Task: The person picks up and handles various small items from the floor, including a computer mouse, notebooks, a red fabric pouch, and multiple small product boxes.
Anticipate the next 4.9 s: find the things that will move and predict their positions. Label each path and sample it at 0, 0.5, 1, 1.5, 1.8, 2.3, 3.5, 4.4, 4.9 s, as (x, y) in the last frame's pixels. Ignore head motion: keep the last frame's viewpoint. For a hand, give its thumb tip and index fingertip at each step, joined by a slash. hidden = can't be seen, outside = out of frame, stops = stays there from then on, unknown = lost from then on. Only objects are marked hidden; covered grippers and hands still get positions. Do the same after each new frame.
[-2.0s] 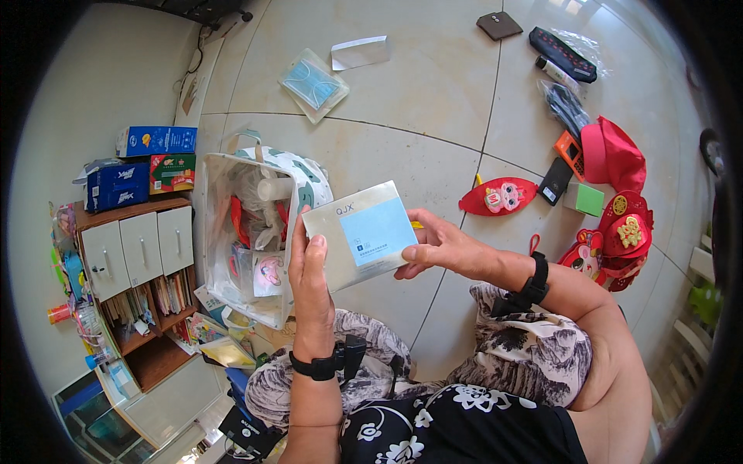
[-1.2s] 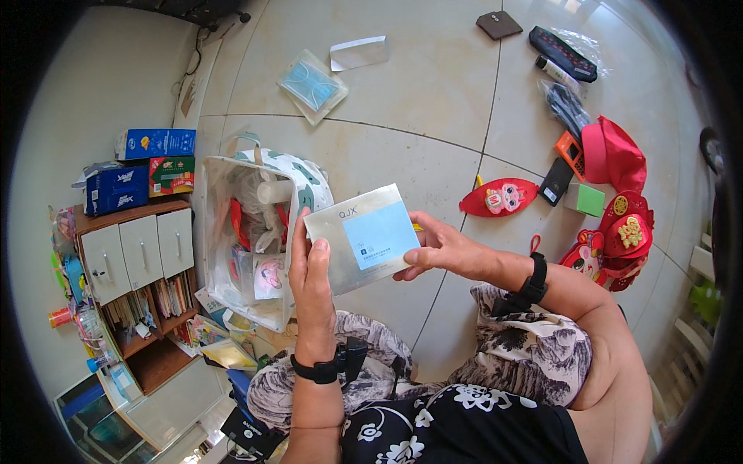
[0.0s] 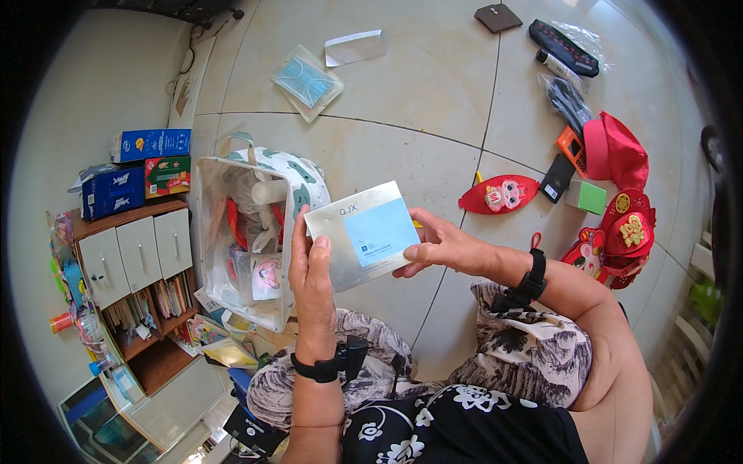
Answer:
silver box with blue label: (363, 235) (365, 234) (367, 233) (385, 226) (397, 222) (390, 225) (333, 50) stops
dark items in clear plastic bag: (568, 103) (568, 103) (568, 103) (568, 103) (568, 103) (568, 103) (568, 103) (568, 103) (474, 122)
left hand: (319, 236)/(306, 206) (323, 232)/(310, 203) (328, 229)/(314, 201) (372, 239)/(330, 195) (385, 246)/(336, 191) (358, 230)/(331, 204) (418, 179)/(406, 158) (462, 199)/(457, 182) (436, 202)/(427, 188)
right hand: (406, 247)/(394, 219) (409, 246)/(397, 217) (410, 244)/(399, 216) (419, 235)/(409, 194) (426, 233)/(421, 176) (429, 225)/(412, 206) (437, 122)/(441, 121) (528, 137)/(522, 125) (485, 125)/(477, 124)

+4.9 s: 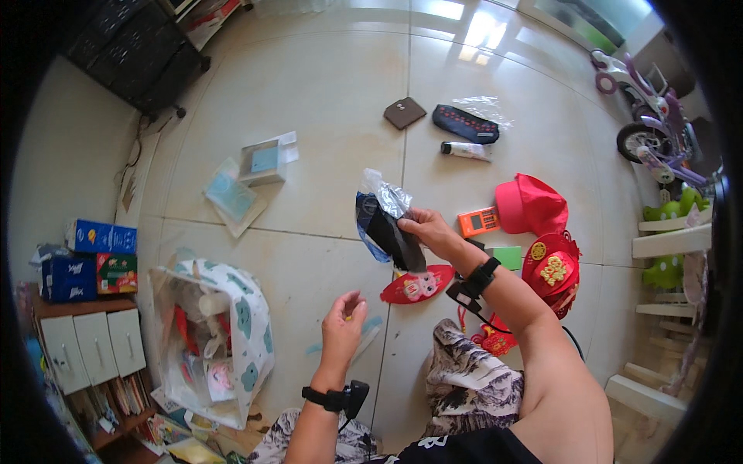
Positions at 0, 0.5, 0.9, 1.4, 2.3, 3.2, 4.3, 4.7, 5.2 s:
dark items in clear plastic bag: (387, 226) (362, 313) (363, 309) (363, 313) (347, 271) (218, 190) stops
orange keypad device: (478, 220) (478, 220) (478, 220) (478, 220) (478, 220) (478, 220) (321, 279) (213, 324) (225, 356)
left hand: (365, 296)/(357, 284) (344, 290)/(346, 289) (340, 288)/(335, 284) (366, 304)/(367, 294) (337, 301)/(320, 284) (422, 291)/(418, 265) (325, 274)/(332, 261) (244, 322)/(260, 306) (284, 273)/(291, 275)
right hand: (402, 220)/(395, 219) (380, 265)/(370, 267) (370, 275)/(364, 264) (374, 243)/(371, 245) (342, 275)/(336, 260) (439, 240)/(436, 232) (353, 293)/(325, 248) (248, 318)/(209, 304) (257, 285)/(230, 270)

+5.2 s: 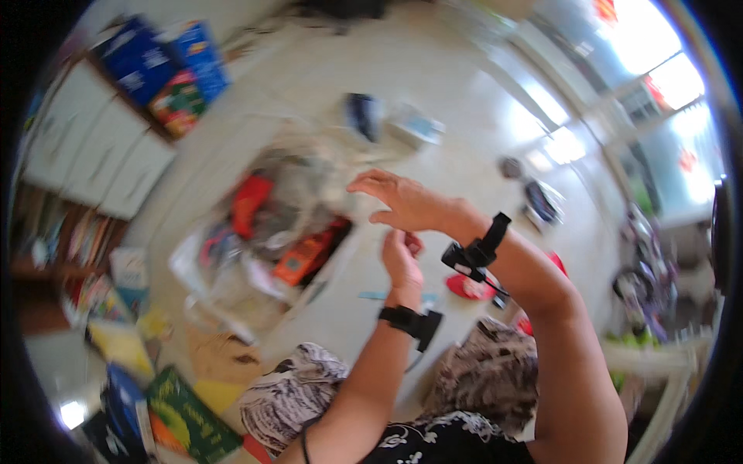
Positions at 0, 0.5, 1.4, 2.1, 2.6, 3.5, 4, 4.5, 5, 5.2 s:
black keypad device: (502, 298) (502, 298) (431, 228) (289, 246) (308, 248) stops
green and white box: (516, 281) (516, 281) (516, 281) (516, 281) (509, 268) (489, 232) (465, 205) (480, 205) (467, 213) (444, 200)
left hand: (378, 212)/(383, 217) (435, 228)/(436, 228) (415, 214)/(414, 216) (356, 211)/(376, 212) (437, 231)/(442, 232) (455, 234)/(445, 227) (424, 197)/(412, 183) (432, 197)/(408, 194) (399, 218)/(386, 187) (377, 219)/(365, 175)
right hand: (370, 207)/(347, 180) (489, 280)/(495, 279) (452, 228)/(434, 229) (291, 231)/(294, 216) (464, 223)/(456, 212) (487, 237)/(469, 235) (453, 222)/(426, 206) (429, 231)/(456, 198) (406, 238)/(425, 219) (405, 250)/(440, 187)

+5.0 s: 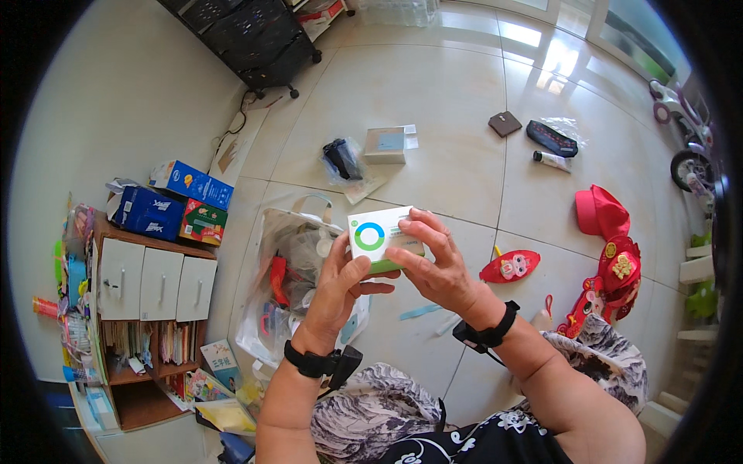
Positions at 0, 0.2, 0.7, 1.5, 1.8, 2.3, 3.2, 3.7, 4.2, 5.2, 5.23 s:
green and white box: (384, 239) (354, 239) (354, 254) (359, 264) (357, 258) (356, 263) (354, 264) (350, 266) stops
left hand: (363, 254)/(366, 224) (343, 262)/(341, 224) (343, 277)/(325, 225) (331, 252)/(327, 236) (341, 255)/(338, 237) (337, 254)/(338, 240) (336, 254)/(339, 241) (334, 254)/(337, 242) stops
right hand: (402, 260)/(392, 245) (391, 274)/(401, 208) (388, 272)/(383, 216) (376, 273)/(361, 255) (374, 274)/(358, 254) (372, 277)/(356, 257) (369, 279)/(355, 259) (366, 280)/(353, 260) unknown

